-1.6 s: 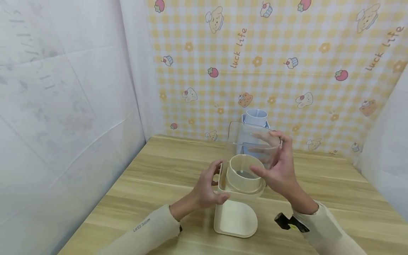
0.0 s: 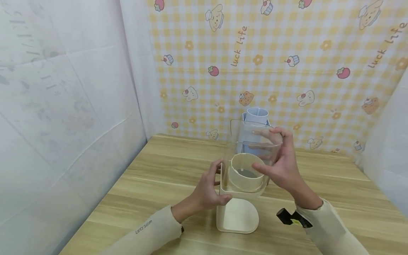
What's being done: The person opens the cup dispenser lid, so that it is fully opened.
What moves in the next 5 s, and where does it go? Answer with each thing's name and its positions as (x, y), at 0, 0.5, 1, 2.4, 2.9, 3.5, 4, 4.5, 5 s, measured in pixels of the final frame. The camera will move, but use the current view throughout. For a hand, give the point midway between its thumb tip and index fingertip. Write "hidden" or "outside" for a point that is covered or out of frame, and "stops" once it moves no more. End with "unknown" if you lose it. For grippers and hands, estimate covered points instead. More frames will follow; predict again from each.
clear plastic dispenser lid: (253, 154) (252, 155) (261, 149) (310, 174) (291, 193) (262, 207) (246, 210) (240, 211) (239, 208)
cream cup dispenser base: (241, 191) (240, 192) (242, 192) (234, 190) (227, 188) (219, 182) (216, 177) (217, 177) (220, 175)
left hand: (228, 178) (228, 178) (229, 178) (217, 171) (209, 167) (199, 159) (204, 157) (206, 157) (213, 156)
right hand: (259, 147) (260, 151) (272, 142) (344, 174) (314, 188) (274, 199) (256, 204) (250, 205) (248, 202)

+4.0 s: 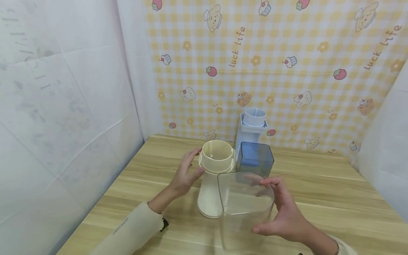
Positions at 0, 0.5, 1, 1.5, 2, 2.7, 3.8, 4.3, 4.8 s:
clear plastic dispenser lid: (245, 211) (238, 212) (237, 209) (236, 203) (231, 200) (229, 199) (231, 199) (231, 197) (235, 192)
cream cup dispenser base: (215, 178) (215, 178) (218, 176) (216, 170) (215, 162) (213, 151) (213, 140) (214, 139) (215, 137)
left hand: (202, 158) (205, 158) (212, 157) (209, 151) (208, 143) (208, 133) (207, 124) stops
right hand: (255, 205) (248, 206) (246, 203) (246, 199) (241, 195) (239, 192) (240, 192) (240, 190) (242, 184)

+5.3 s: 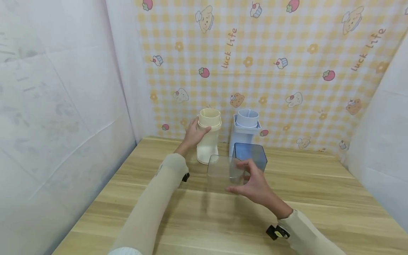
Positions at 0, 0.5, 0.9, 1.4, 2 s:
clear plastic dispenser lid: (224, 184) (214, 175) (212, 169) (211, 167) (208, 165)
left hand: (202, 121) (200, 121) (199, 122) (192, 126) (190, 131)
right hand: (230, 178) (220, 170) (215, 166) (213, 163) (213, 156)

